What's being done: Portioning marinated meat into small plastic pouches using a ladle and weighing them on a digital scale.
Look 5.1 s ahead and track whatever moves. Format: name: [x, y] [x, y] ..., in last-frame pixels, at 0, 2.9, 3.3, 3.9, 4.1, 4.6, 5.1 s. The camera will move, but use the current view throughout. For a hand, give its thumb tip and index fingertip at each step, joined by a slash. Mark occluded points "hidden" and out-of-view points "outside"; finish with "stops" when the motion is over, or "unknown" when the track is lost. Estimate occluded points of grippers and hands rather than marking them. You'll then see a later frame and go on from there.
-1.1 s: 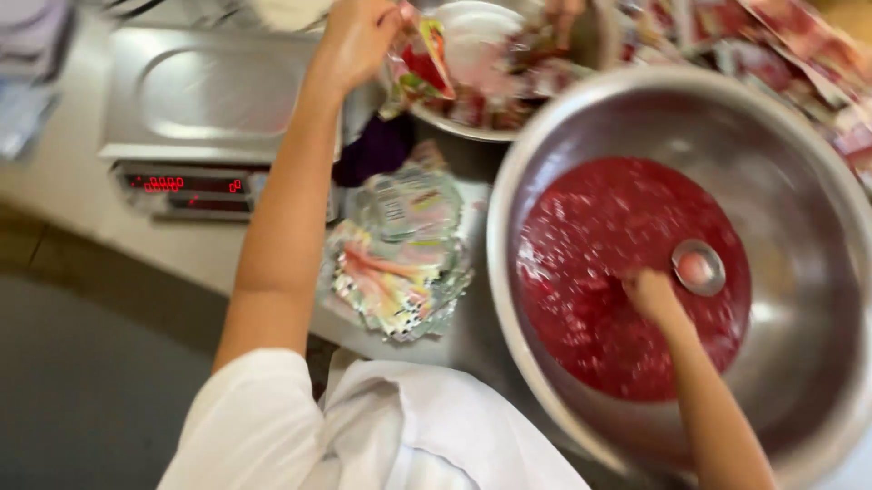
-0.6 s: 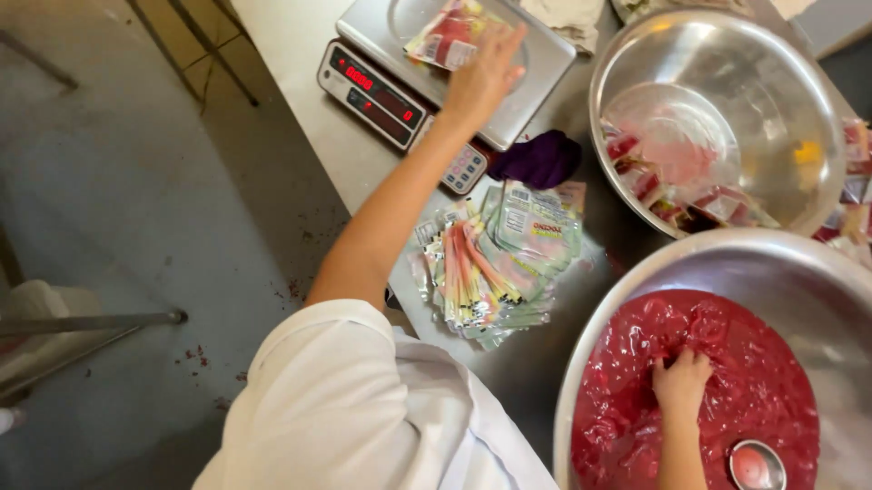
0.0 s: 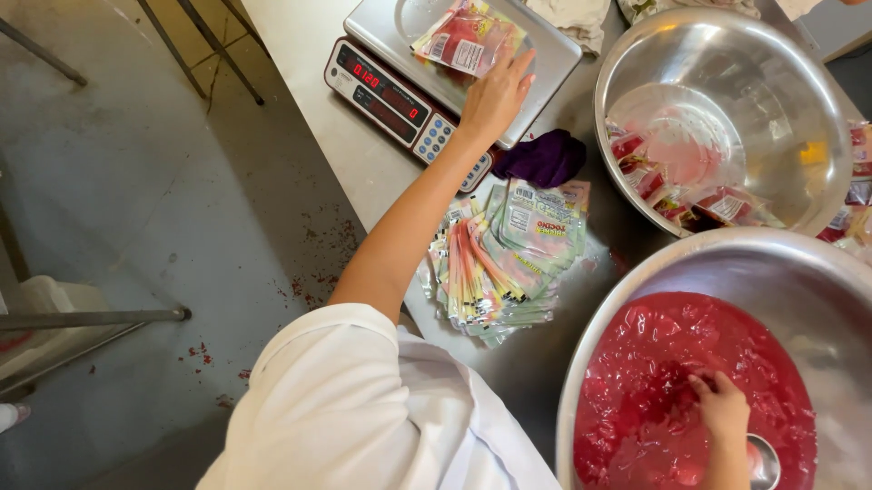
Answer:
printed plastic meat pouch: [469, 38] [467, 30] [466, 25] [468, 26] [488, 31] [813, 306] [756, 337]
small round metal ladle cup: [760, 463] hidden hidden [761, 414] [718, 393] [700, 383] [736, 399]
left hand: [531, 77]/[531, 53] [518, 36]/outside [516, 40]/outside [482, 7]/[476, 14] outside [833, 267]/[828, 268] [779, 312]/[769, 316]

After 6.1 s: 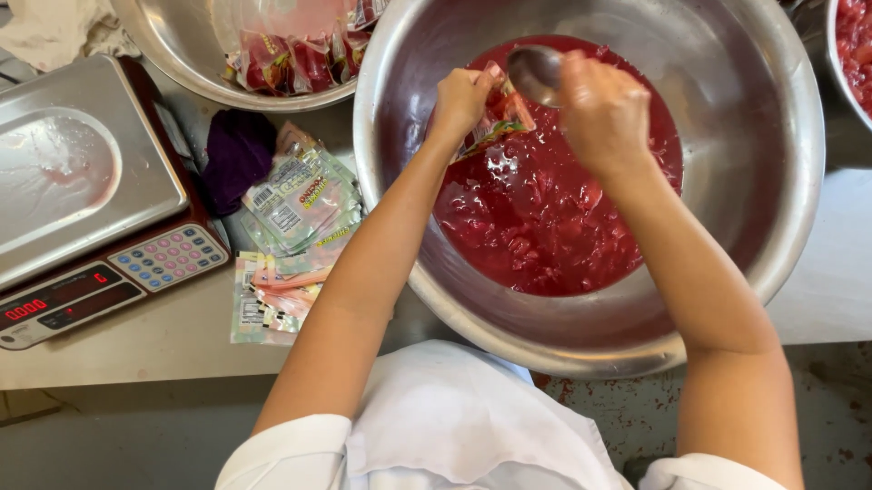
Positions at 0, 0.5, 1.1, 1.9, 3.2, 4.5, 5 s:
printed plastic meat pouch: [499, 112] [490, 98] outside outside outside outside outside
small round metal ladle cup: [538, 75] [549, 157] stops
left hand: [497, 67]/[477, 100] [478, 35]/[482, 61] outside outside outside unknown
right hand: [567, 78]/[575, 67] [520, 108]/[512, 97] [19, 156]/outside [46, 165]/outside [75, 170]/outside [17, 173]/outside [31, 168]/outside

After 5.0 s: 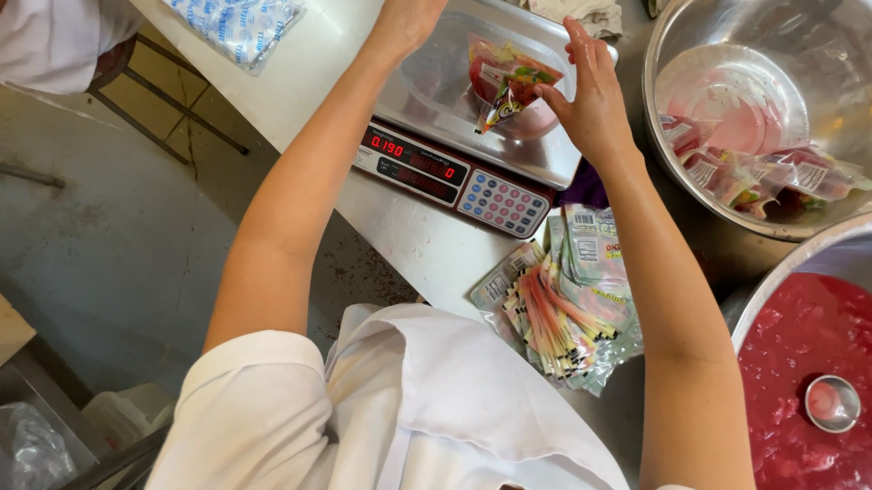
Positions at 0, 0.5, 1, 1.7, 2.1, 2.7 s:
printed plastic meat pouch: [508, 82] [506, 81] [497, 77] [694, 122] outside [841, 358]
small round metal ladle cup: [832, 403] [832, 403] [832, 403] [832, 403] [798, 384] outside
right hand: [539, 89]/[567, 20] [546, 87]/[541, 51] [520, 91]/[517, 94] outside [819, 396]/[823, 396] outside

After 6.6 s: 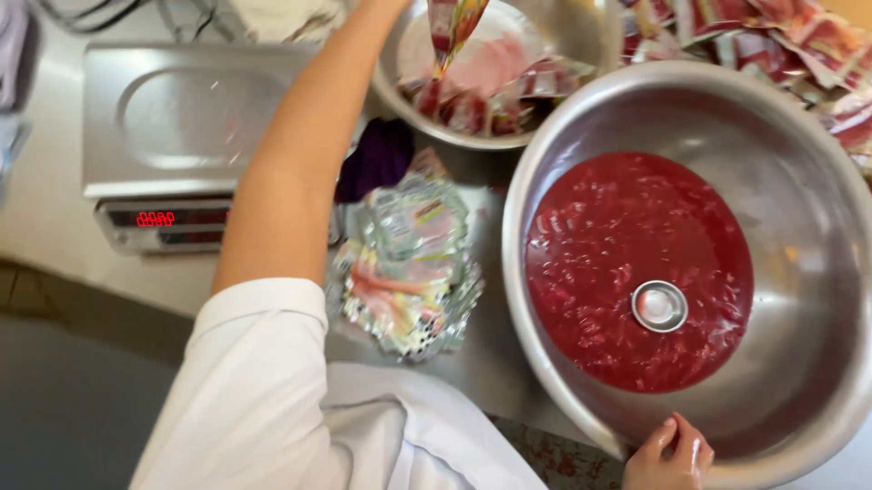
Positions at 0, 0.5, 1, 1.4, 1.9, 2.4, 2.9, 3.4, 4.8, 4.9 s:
printed plastic meat pouch: hidden [539, 37] [542, 64] stops
printed plastic meat pouch: hidden hidden hidden [412, 208] [429, 157] [638, 193] [670, 157] [646, 181] stops
handful of red marinated meat: hidden hidden hidden hidden hidden hidden hidden hidden [660, 239] [678, 239]

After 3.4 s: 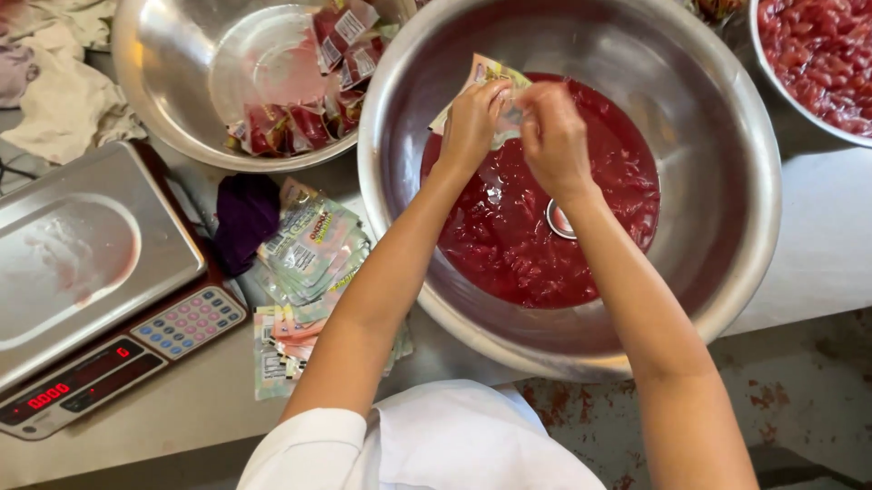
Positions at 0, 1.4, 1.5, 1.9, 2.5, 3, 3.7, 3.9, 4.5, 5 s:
printed plastic meat pouch: [484, 98] [484, 86] [491, 91] [502, 115] [471, 121] [487, 97] [476, 82] [481, 84] [498, 111] [434, 81]
handful of red marinated meat: hidden [533, 142] [545, 134] [554, 72] [501, 126] hidden hidden hidden hidden hidden
small clump of red marinated meat: hidden hidden hidden hidden hidden hidden hidden [525, 118] [518, 87] hidden
left hand: [504, 90]/[511, 82] [471, 80]/[477, 60] [474, 85]/[480, 66] [489, 100]/[493, 93] [500, 105]/[503, 120] [463, 70]/[475, 73] [451, 52]/[454, 50] [457, 57]/[462, 56] [486, 81]/[489, 86] [410, 54]/[421, 54]
right hand: [528, 115]/[521, 107] [538, 150]/[520, 135] [546, 143]/[532, 128] [552, 79]/[542, 51] [517, 144]/[498, 131] [517, 67]/[487, 57] [473, 134]/[470, 129] [511, 143]/[504, 134] [518, 109]/[508, 83] [556, 85]/[539, 75]

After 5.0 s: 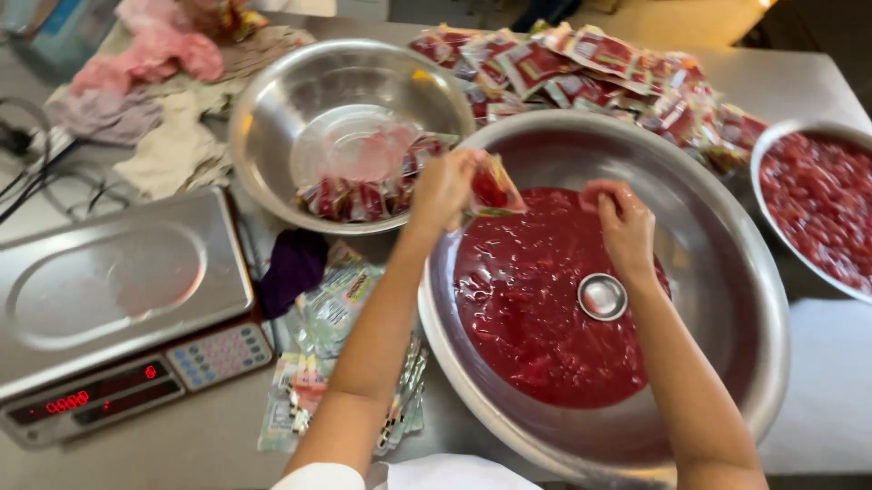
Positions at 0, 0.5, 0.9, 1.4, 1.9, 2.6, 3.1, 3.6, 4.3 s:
printed plastic meat pouch: [493, 186] [151, 231] [107, 258] [107, 258] [101, 257] [113, 254] [193, 234] [494, 246] [399, 184]
piece of red marinated meat: hidden hidden hidden hidden hidden hidden [555, 227] [593, 238] hidden
left hand: [476, 163]/[483, 164] [129, 208]/[132, 207] [247, 241]/[234, 227] [218, 255]/[212, 239] [179, 234]/[148, 208] [173, 226]/[154, 226] [171, 187]/[177, 185] [497, 198]/[507, 210] [389, 132]/[402, 148]
right hand: [591, 205]/[577, 195] [526, 254]/[532, 229] [521, 251]/[522, 237] [535, 246]/[540, 242] [544, 257]/[543, 236] [510, 236]/[505, 224] [547, 233]/[546, 228] [597, 237]/[587, 236] [586, 260]/[586, 255]

